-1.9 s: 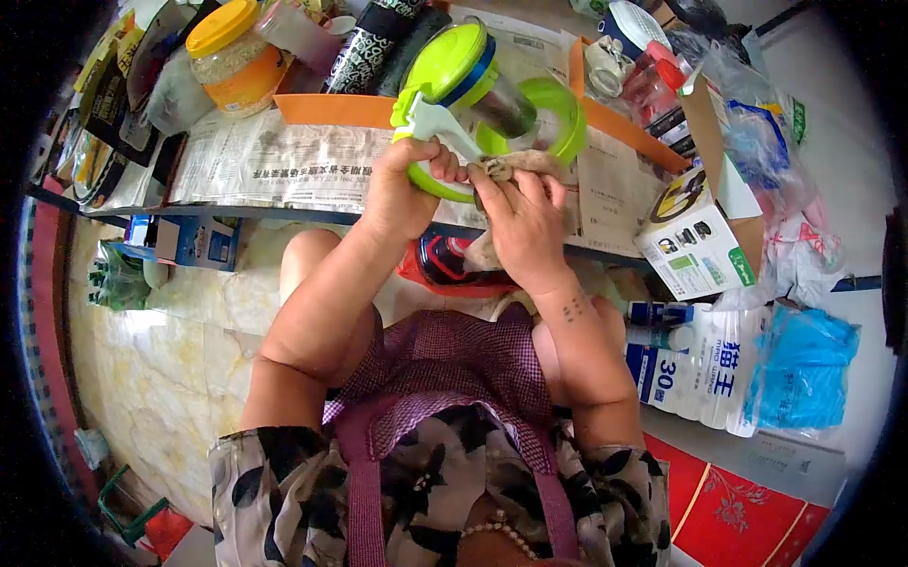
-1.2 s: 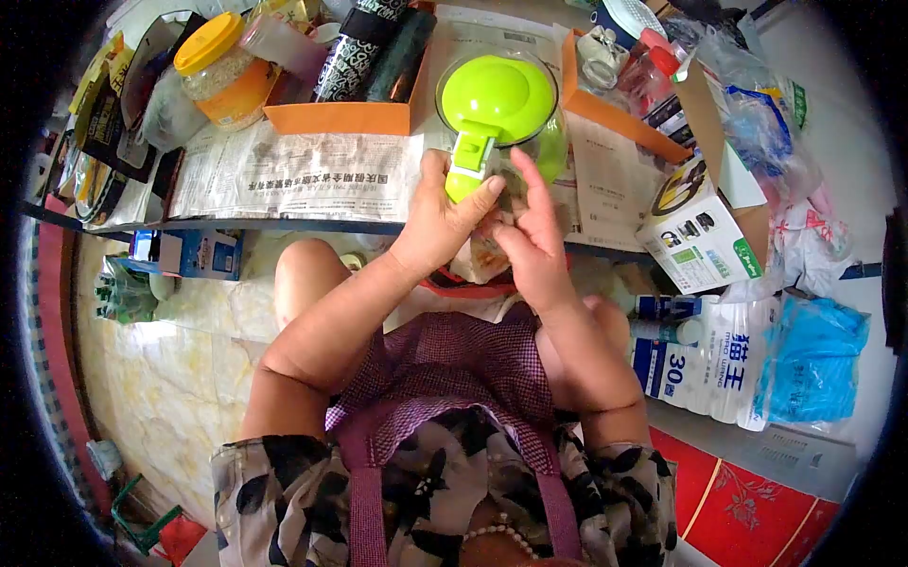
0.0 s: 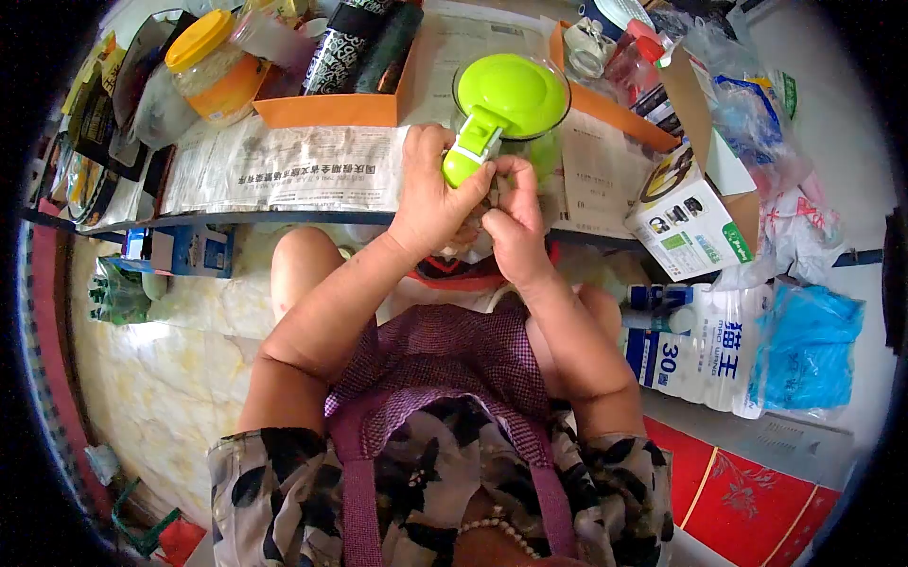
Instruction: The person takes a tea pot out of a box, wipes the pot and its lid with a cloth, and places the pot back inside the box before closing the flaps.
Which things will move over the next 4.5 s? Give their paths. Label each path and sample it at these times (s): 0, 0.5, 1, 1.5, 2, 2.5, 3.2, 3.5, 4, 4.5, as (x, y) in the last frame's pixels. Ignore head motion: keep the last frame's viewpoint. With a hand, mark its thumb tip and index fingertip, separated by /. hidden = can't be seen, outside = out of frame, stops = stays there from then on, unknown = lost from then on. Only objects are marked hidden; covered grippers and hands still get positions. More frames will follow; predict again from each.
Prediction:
glass teapot with green lid: (511, 113) (516, 122) (530, 134) (526, 130) (524, 134) (523, 136) (472, 106) (482, 111) (494, 129) (474, 145)
beige cleaning cloth: (475, 227) (453, 230) (460, 231) (470, 210) (467, 208) (449, 208) (462, 309) (469, 263) (472, 245) (567, 165)
left hand: (482, 169)/(451, 144) (475, 158)/(439, 152) (478, 161)/(452, 141) (481, 157)/(450, 146) (470, 150)/(449, 141) (457, 137)/(441, 134) (376, 96)/(393, 105) (364, 93)/(389, 109) (346, 94)/(377, 128) (319, 106)/(359, 115)
right hand: (481, 214)/(492, 160) (450, 218)/(464, 167) (468, 218)/(470, 153) (447, 228)/(490, 161) (446, 222)/(492, 150) (426, 237)/(455, 165) (469, 295)/(447, 285) (482, 230)/(469, 209) (579, 169)/(554, 144) (617, 168)/(566, 140)

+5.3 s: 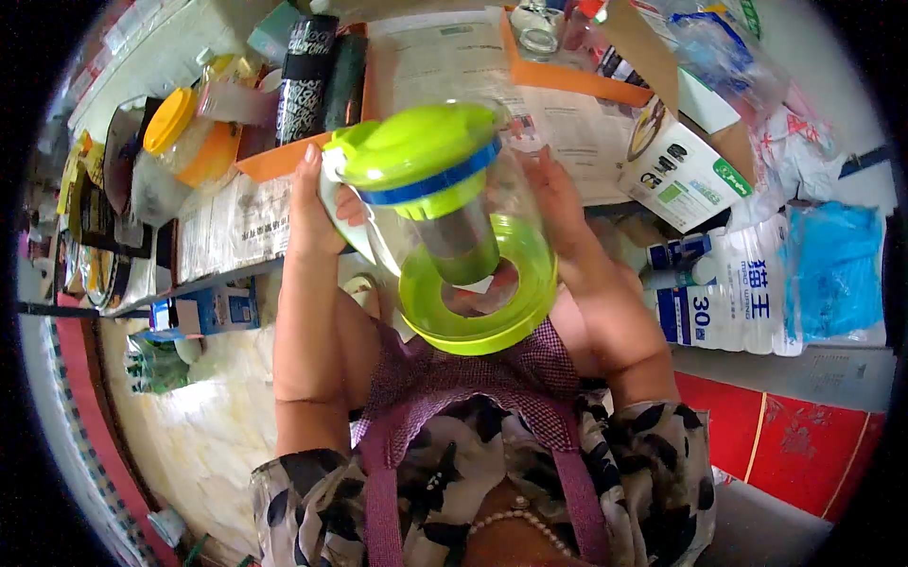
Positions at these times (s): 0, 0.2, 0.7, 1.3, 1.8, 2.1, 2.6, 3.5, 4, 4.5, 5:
glass teapot with green lid: (451, 224) (441, 218) (658, 53) (808, 153) (740, 126) (729, 126) (727, 128) (501, 75) (508, 73) (495, 69) (518, 69)
beige cleaning cloth: (519, 142) (530, 174) (521, 276) (523, 277) (558, 280) (546, 277) (541, 274) (487, 300) (487, 296) (497, 299) (492, 303)
green and white cardboard box: (685, 153) (685, 153) (685, 153) (685, 153) (685, 153) (685, 153) (692, 164) (492, 119) (499, 122) (492, 118) (507, 120)
left hand: (304, 145)/(342, 159) (278, 166)/(321, 155) outside (832, 115)/(810, 82) (746, 95)/(710, 73) (720, 119)/(694, 89) (697, 165)/(705, 148) (421, 116)/(439, 101) (448, 149)/(465, 134) (427, 141)/(431, 120) (479, 120)/(469, 132)
right hand: (495, 170)/(475, 158) (541, 151)/(513, 151) (505, 206)/(492, 234) (513, 216)/(504, 231) (553, 204)/(538, 176) (537, 213)/(524, 185) (530, 206)/(519, 212) (450, 277)/(450, 272) (453, 271)/(451, 265) (467, 274)/(468, 266) (458, 281)/(458, 275)

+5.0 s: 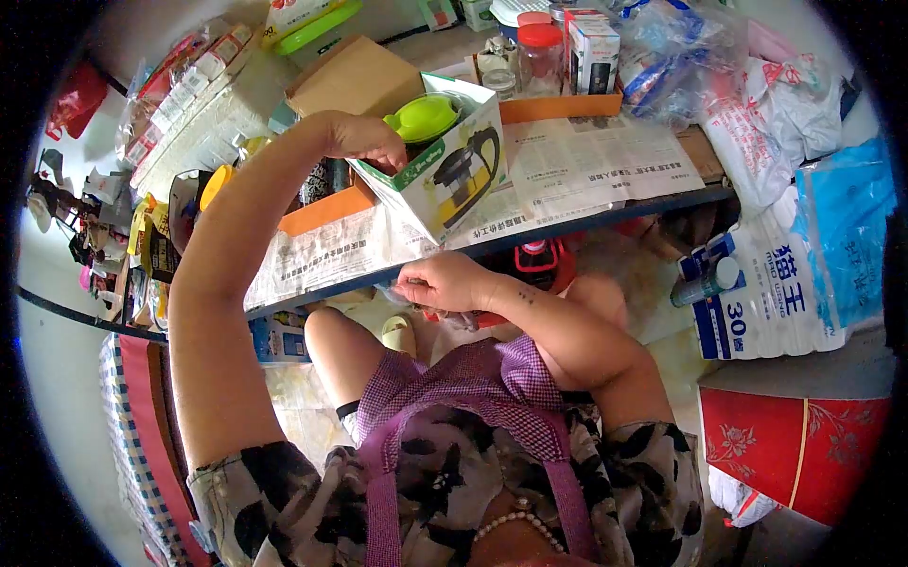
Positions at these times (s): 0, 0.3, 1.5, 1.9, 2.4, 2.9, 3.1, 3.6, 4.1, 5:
glass teapot with green lid: (426, 122) (426, 122) (426, 127) (427, 126) (402, 74) (274, 92) (251, 172) (254, 259) (244, 268) (199, 235)
beige cleaning cloth: (454, 318) (455, 322) (564, 172) (567, 181) (528, 192) (552, 205) (552, 201) stops
green and white cardboard box: (437, 163) (437, 163) (435, 166) (435, 166) (435, 166) (435, 166) (435, 166) (416, 167) (406, 167) (395, 145)
left hand: (401, 170)/(402, 180) (416, 192)/(414, 190) (379, 143)/(382, 114) (378, 148)/(380, 117) (337, 71)/(322, 43) (181, 144)/(171, 130) (185, 225)/(167, 207) (219, 309)/(198, 291) (217, 316)/(197, 301) (165, 297)/(140, 286)
right hand: (399, 294)/(409, 292) (400, 294)/(409, 291) (612, 112)/(596, 107) (580, 122)/(566, 133) (522, 148)/(508, 158) (542, 142)/(548, 139) (553, 159)/(558, 143) (354, 147)/(372, 160) (342, 131)/(366, 143) (330, 218)/(324, 197)

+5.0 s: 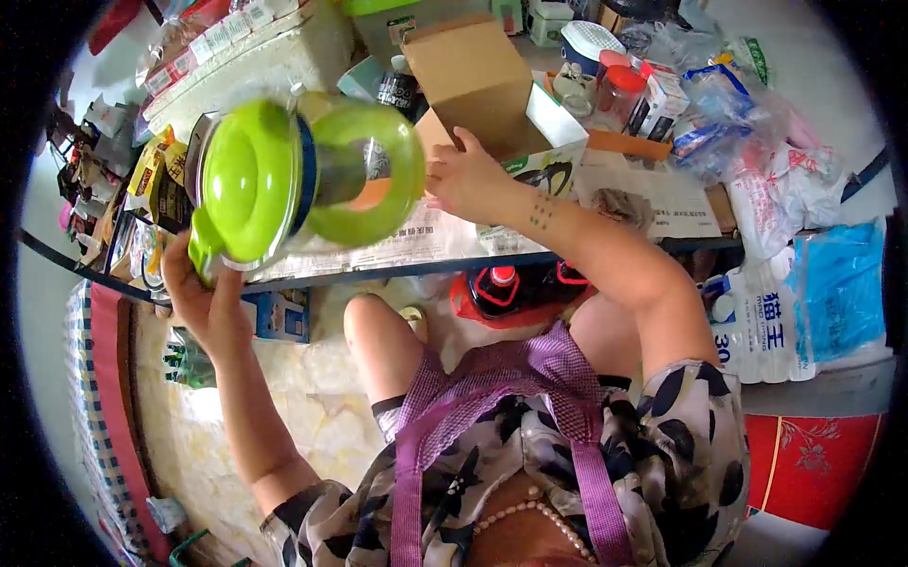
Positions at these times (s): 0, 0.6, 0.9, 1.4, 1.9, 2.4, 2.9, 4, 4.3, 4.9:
glass teapot with green lid: (305, 177) (474, 46) (461, 66) (449, 76) (460, 67) (550, 11) (578, 82) (543, 103) (542, 116) (535, 109)
green and white cardboard box: (511, 145) (520, 167) (515, 168) (527, 152) (571, 116) (549, 129) (521, 164) (517, 150) (520, 149) (522, 141)
left hand: (232, 248)/(192, 227) (411, 82)/(368, 67) (399, 109)/(358, 89) (392, 116)/(356, 97) (399, 106)/(364, 88) (466, 33)/(412, 7) (524, 74)/(487, 42) (509, 101)/(483, 76) (504, 124)/(491, 97) (429, 88)/(424, 89)
right hand: (437, 198)/(433, 174) (558, 127)/(554, 119) (532, 135)/(529, 138) (536, 131)/(537, 123) (609, 77)/(587, 58) (622, 40)/(617, 35) (633, 114)/(622, 107) (620, 109)/(608, 105) (620, 113)/(607, 111) (631, 96)/(620, 94)

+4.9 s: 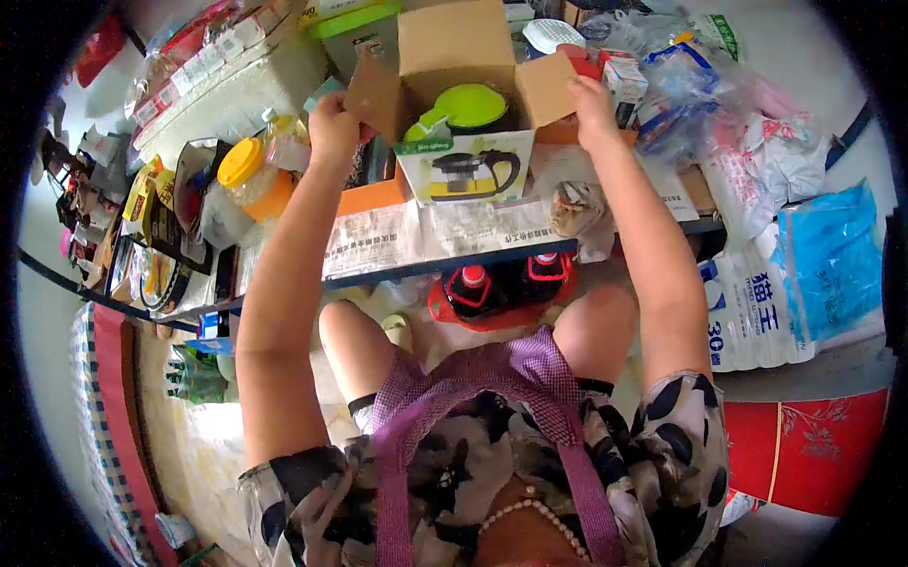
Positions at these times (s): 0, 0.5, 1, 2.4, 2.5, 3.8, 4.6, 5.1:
glass teapot with green lid: (468, 109) (457, 134) (457, 134) hidden hidden hidden hidden hidden
beige cleaning cloth: (579, 213) (579, 213) (579, 213) hidden hidden (576, 212) (447, 119) (516, 149)
green and white cardboard box: (464, 142) (461, 172) (460, 171) (450, 159) (450, 158) (454, 160) (450, 170) (439, 155)
left hand: (367, 104)/(364, 105) (426, 144)/(417, 128) (434, 159)/(430, 140) (413, 144)/(413, 119) (411, 153)/(412, 129) (418, 181)/(417, 162) (439, 191)/(409, 158) (399, 201)/(357, 178)
right hand: (570, 83)/(560, 82) (511, 100)/(514, 91) (505, 136)/(497, 120) (486, 157)/(472, 127) (489, 158)/(471, 132) (590, 226)/(589, 203) (441, 123)/(443, 98) (531, 100)/(527, 78)

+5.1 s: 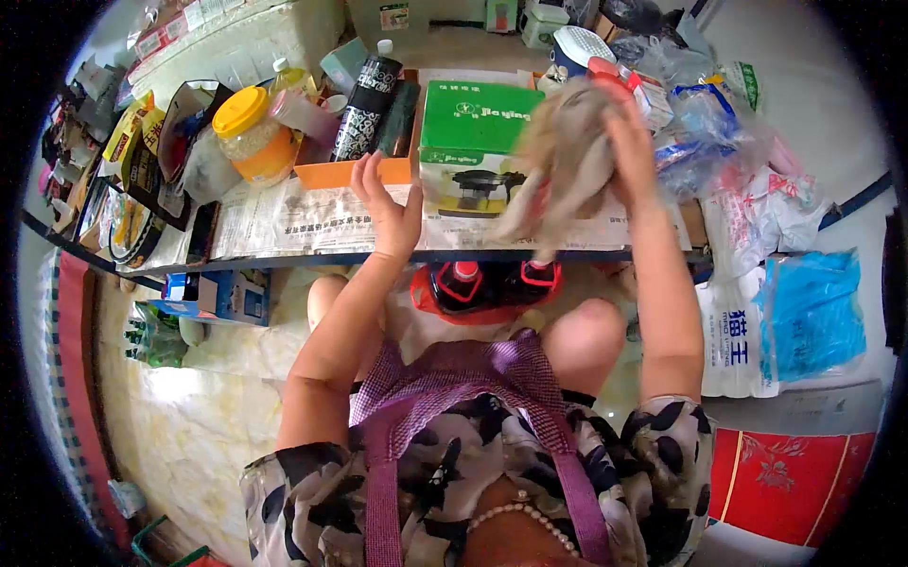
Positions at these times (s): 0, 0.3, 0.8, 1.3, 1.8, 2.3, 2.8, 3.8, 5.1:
beige cleaning cloth: (565, 159) (511, 87) (541, 96) (528, 139) (530, 98) (556, 131) (527, 205) (564, 116) (449, 204)
green and white cardboard box: (475, 145) (482, 157) (486, 147) (481, 140) (487, 151) (487, 144) (493, 139) (494, 142) (494, 132)
left hand: (420, 184)/(383, 151) (464, 166)/(443, 129) (464, 176)/(449, 133) (468, 176)/(442, 133) (465, 176)/(446, 133) (465, 175)/(449, 137) (468, 174)/(452, 135) (444, 108)/(434, 116) (438, 111)/(443, 113)
right hand: (592, 114)/(588, 90) (498, 147)/(497, 111) (513, 106)/(515, 84) (504, 175)/(503, 148) (506, 104)/(497, 90) (574, 154)/(565, 144) (521, 211)/(540, 203) (557, 135)/(568, 123) (469, 228)/(465, 223)

